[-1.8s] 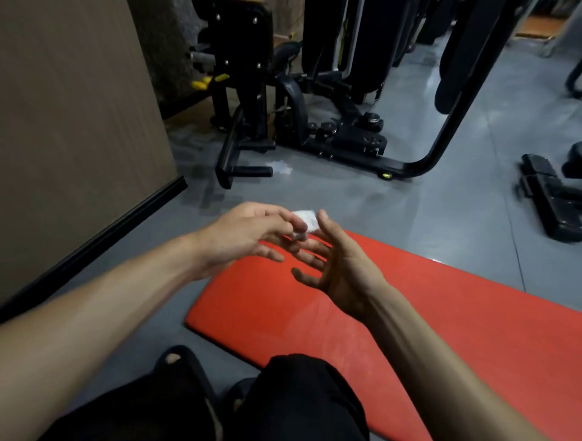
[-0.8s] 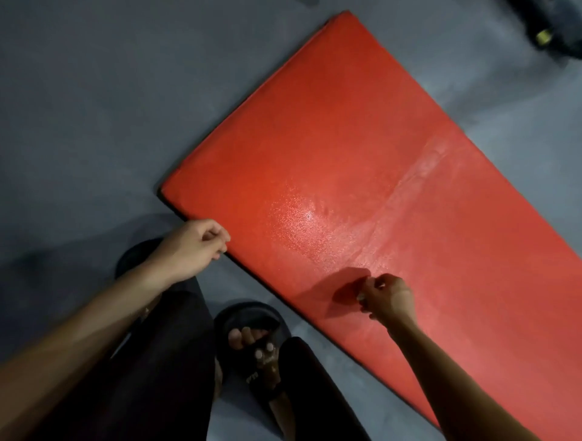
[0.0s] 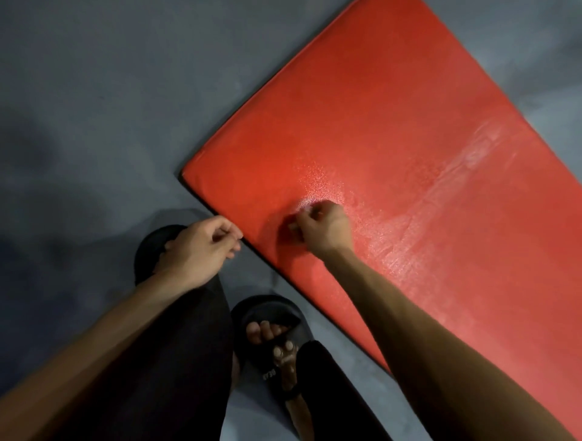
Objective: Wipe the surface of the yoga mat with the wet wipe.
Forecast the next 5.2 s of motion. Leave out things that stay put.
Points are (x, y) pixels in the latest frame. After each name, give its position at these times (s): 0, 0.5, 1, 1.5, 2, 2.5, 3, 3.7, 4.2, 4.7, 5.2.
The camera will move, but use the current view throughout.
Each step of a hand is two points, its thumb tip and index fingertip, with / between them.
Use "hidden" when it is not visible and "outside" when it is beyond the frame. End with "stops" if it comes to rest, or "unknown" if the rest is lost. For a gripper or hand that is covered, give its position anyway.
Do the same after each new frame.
white wet wipe: (357, 245) (348, 217) (259, 249) (258, 262) (213, 231) (182, 176) (209, 149) (213, 202) (241, 197) (284, 162) (321, 162)
left hand: (230, 234)/(239, 239) (222, 229)/(232, 232) (215, 224)/(226, 227) (194, 218)/(200, 206) (185, 217)/(182, 197) (184, 219)/(184, 197) (186, 220)/(188, 199) (188, 218)/(191, 198) (188, 218)/(192, 197) stops
right hand: (302, 211)/(300, 223) (348, 219)/(351, 219) (269, 260)/(256, 244) (277, 259)/(260, 255) (234, 229)/(224, 228) (192, 183)/(184, 177) (213, 156)/(211, 150) (229, 205)/(216, 190) (259, 211)/(242, 188) (299, 184)/(286, 155) (332, 200)/(319, 154)

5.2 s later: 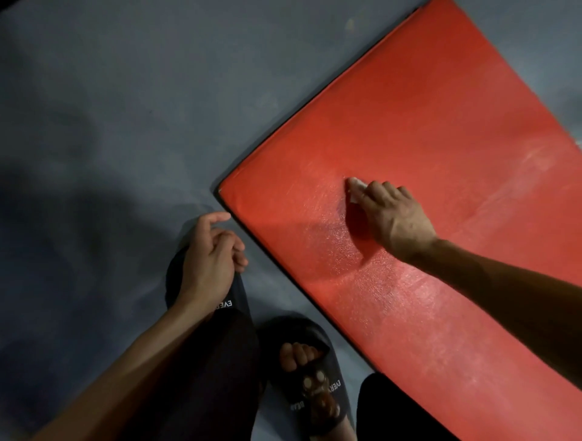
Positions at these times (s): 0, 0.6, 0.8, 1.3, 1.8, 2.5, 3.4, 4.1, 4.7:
white wet wipe: (357, 185) (342, 288) (433, 226) (431, 238) (408, 243) (398, 232) (435, 245) (472, 199) (485, 167)
left hand: (225, 235)/(231, 217) (231, 235)/(238, 218) (233, 239)/(240, 221) (244, 241)/(248, 223) (289, 223)/(301, 214) (412, 285)/(419, 242) (434, 294)/(457, 256) (478, 241)/(497, 206) (497, 203)/(509, 172)
right hand: (365, 225)/(356, 177) (367, 311)/(342, 281) (430, 251)/(435, 218) (421, 263)/(433, 231) (445, 256)/(465, 225) (481, 267)/(511, 249) (477, 266)/(508, 250) stops

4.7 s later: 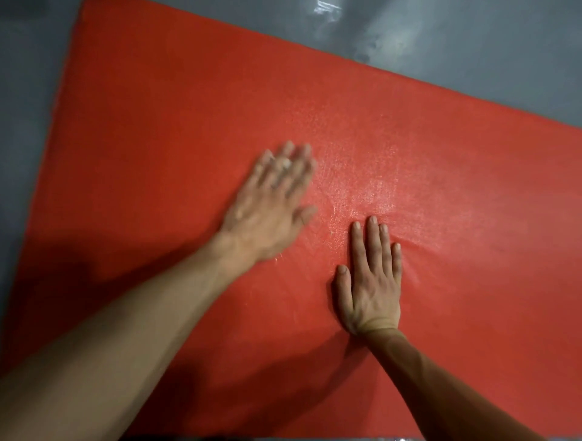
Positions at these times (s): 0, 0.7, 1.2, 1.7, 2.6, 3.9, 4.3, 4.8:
white wet wipe: (282, 164) (330, 176) (288, 84) (290, 48) (157, 14) (239, 28) (107, 12) (288, 91)
left hand: (314, 201)/(308, 153) (360, 220)/(357, 169) (328, 119)/(312, 72) (335, 83)/(314, 41) (204, 48)/(185, 6) (273, 64)/(265, 21) (156, 53)/(134, 4) (318, 132)/(314, 84)
right hand: (345, 264)/(361, 225) (345, 266)/(361, 227) (344, 266)/(359, 225) (344, 265)/(360, 225) (343, 265)/(359, 224) (330, 163)/(361, 131) stops

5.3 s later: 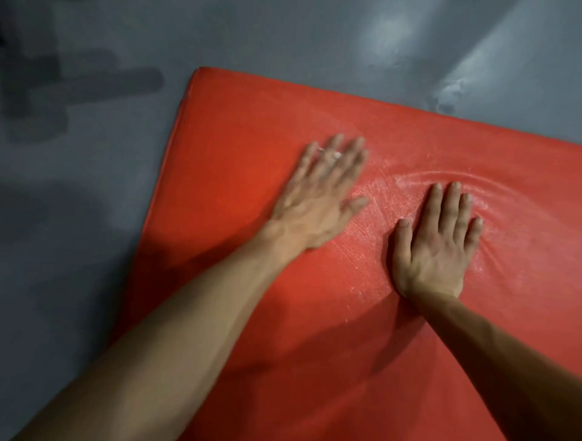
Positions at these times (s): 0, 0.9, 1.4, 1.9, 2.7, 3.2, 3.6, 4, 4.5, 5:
white wet wipe: (331, 155) (325, 163) (309, 181) (253, 185) (307, 225) (304, 258) (216, 249) (239, 245) (162, 257) (147, 265)
left hand: (364, 197)/(357, 149) (368, 201)/(349, 153) (346, 218)/(331, 171) (295, 218)/(272, 172) (331, 266)/(334, 220) (329, 304)/(329, 255) (266, 292)/(248, 247) (286, 290)/(269, 243) (212, 282)/(183, 248) (202, 288)/(171, 255)

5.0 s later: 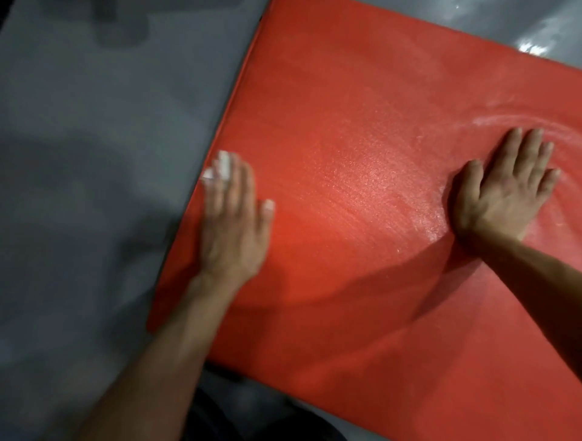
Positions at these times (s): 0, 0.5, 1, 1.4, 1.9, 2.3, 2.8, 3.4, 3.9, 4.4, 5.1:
white wet wipe: (219, 167) (190, 200) (297, 161) (284, 267) (202, 274) (180, 228) (254, 17) (475, 22) (223, 27) (152, 263) (253, 408)
left hand: (266, 198)/(239, 165) (236, 223)/(210, 196) (327, 199)/(313, 162) (300, 316)/(302, 273) (232, 317)/(228, 273) (220, 266)/(206, 225) (291, 43)/(271, 17) (532, 46)/(473, 59) (254, 45)/(236, 28) (190, 283)/(170, 250) (238, 379)/(264, 385)
right hand: (480, 162)/(529, 131) (482, 161)/(530, 131) (479, 161)/(529, 131) (479, 163)/(526, 132) (477, 164)/(526, 137) (486, 155)/(525, 143) (475, 167)/(524, 139) (477, 163)/(527, 135) (474, 164)/(524, 137) (474, 166)/(520, 142) (314, 324)/(331, 281)

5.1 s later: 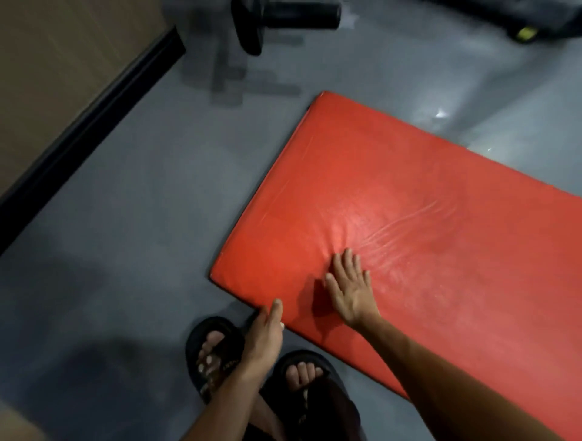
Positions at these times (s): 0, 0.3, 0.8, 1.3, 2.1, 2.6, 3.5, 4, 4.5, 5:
white wet wipe: (281, 326) (290, 298) hidden hidden hidden outside (472, 198) (469, 175) (369, 218) (287, 262)
left hand: (277, 299)/(287, 317) (303, 298)/(296, 292) unknown
right hand: (327, 273)/(337, 256) (322, 296)/(312, 301) unknown

